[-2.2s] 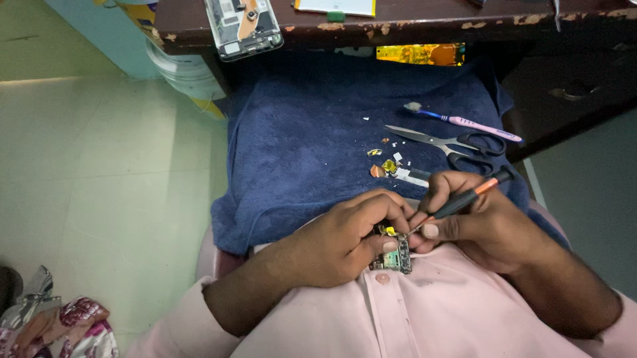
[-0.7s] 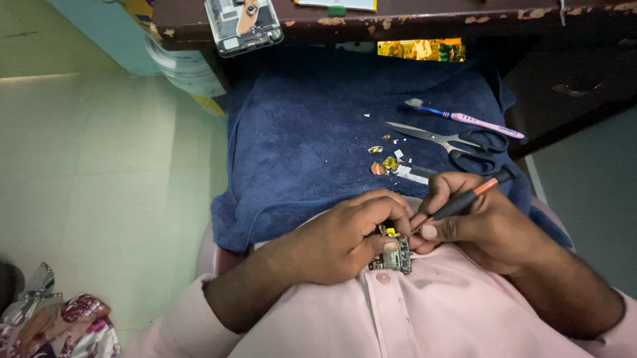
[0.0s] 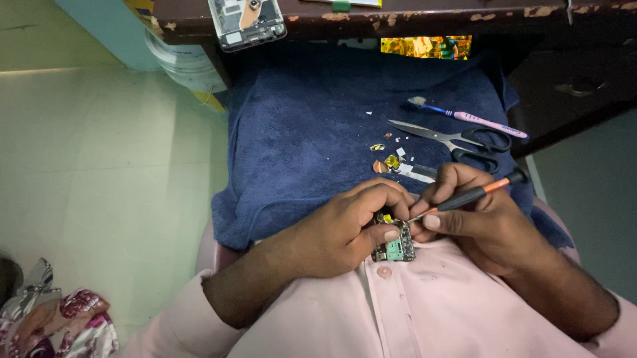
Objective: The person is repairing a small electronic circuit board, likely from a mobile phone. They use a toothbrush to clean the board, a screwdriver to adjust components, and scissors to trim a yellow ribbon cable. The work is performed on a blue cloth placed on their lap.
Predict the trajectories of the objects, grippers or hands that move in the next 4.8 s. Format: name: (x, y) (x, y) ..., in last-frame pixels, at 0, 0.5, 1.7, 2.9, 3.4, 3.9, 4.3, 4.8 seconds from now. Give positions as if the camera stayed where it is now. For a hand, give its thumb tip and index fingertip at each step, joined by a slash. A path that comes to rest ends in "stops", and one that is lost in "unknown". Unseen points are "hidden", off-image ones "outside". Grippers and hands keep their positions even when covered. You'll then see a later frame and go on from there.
black and orange screwdriver: (466, 197) (465, 201) (466, 197) (464, 199) (466, 202) (474, 215) (473, 212) (469, 207)
left hand: (397, 235)/(403, 219) (395, 235)/(403, 224) (393, 242)/(403, 215) (391, 242)/(404, 215) (390, 239)/(404, 209) (390, 240)/(400, 205) (392, 240)/(405, 201) (390, 237)/(404, 198)
right hand: (434, 212)/(439, 198) (428, 221)/(437, 207) (428, 214)/(436, 202) (425, 217)/(436, 205) (426, 217)/(440, 206) (424, 225)/(440, 218) (424, 226)/(440, 215) (424, 223)/(442, 210)

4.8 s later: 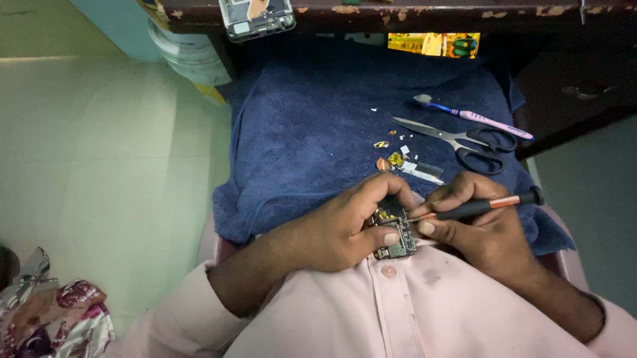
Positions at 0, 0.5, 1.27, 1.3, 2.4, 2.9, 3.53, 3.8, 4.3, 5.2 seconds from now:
small phone circuit board: (391, 231) (387, 211) (411, 201) (411, 200) (402, 201) (402, 202) (401, 197) (400, 202) (401, 200) (400, 188)
black and orange screwdriver: (473, 208) (485, 218) (466, 240) (466, 240) (475, 224) (470, 224) (475, 219) (474, 224) (480, 223) (482, 221)
left hand: (394, 237)/(408, 199) (391, 204)/(395, 183) (402, 207)/(392, 184) (402, 207)/(392, 184) (389, 197)/(388, 183) (385, 194)/(389, 186) (389, 193)/(389, 175) (387, 186)/(388, 167) (387, 186)/(390, 176) (395, 203)/(384, 159)
right hand: (427, 223)/(446, 210) (433, 209)/(430, 198) (420, 220)/(425, 204) (419, 221)/(424, 205) (422, 204)/(414, 198) (417, 203)/(412, 201) (421, 202)/(415, 199) (422, 205)/(415, 199) (421, 206)/(417, 200) (422, 202)/(420, 194)

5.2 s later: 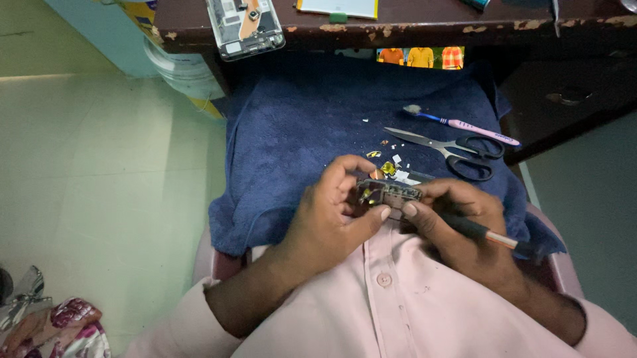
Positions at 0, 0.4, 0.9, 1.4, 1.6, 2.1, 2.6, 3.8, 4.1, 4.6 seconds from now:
small phone circuit board: (388, 197) (374, 189) (375, 198) (378, 200) (379, 199) (389, 204) (372, 188) (378, 194) stops
black and orange screwdriver: (469, 228) (494, 227) (460, 246) (464, 242) (460, 229) (456, 223) (465, 229) (439, 227) stops
left hand: (384, 212)/(373, 169) (370, 201)/(375, 182) (374, 207)/(382, 188) (375, 205)/(384, 186) (381, 212)/(391, 187) (388, 222)/(396, 199) (373, 199)/(378, 160) (380, 210)/(375, 154) (381, 210)/(381, 159) (381, 208)/(378, 161)
right hand: (411, 210)/(409, 202) (472, 200)/(451, 195) (426, 240)/(433, 219) (429, 233)/(429, 219) (425, 217)/(419, 200) (412, 211)/(406, 209) (453, 215)/(447, 206) (419, 225)/(426, 209) stops

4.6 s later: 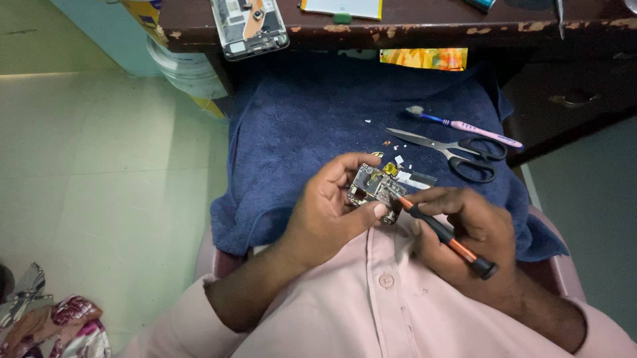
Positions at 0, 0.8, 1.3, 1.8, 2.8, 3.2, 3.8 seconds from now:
small phone circuit board: (377, 193) (372, 193) (370, 193) (369, 194) (377, 207) stops
black and orange screwdriver: (438, 228) (443, 233) (443, 234) (444, 235) (456, 241) stops
left hand: (382, 208)/(379, 162) (372, 201)/(375, 151) (367, 195)/(377, 155) (370, 197)/(374, 157) (377, 202)/(392, 177) (378, 207)/(393, 183) (377, 203)/(397, 192)
right hand: (417, 226)/(425, 211) (420, 230)/(428, 212) (419, 228)/(426, 213) (424, 233)/(422, 219) (420, 230)/(439, 223) (420, 235)/(434, 229) (423, 233)/(443, 225)

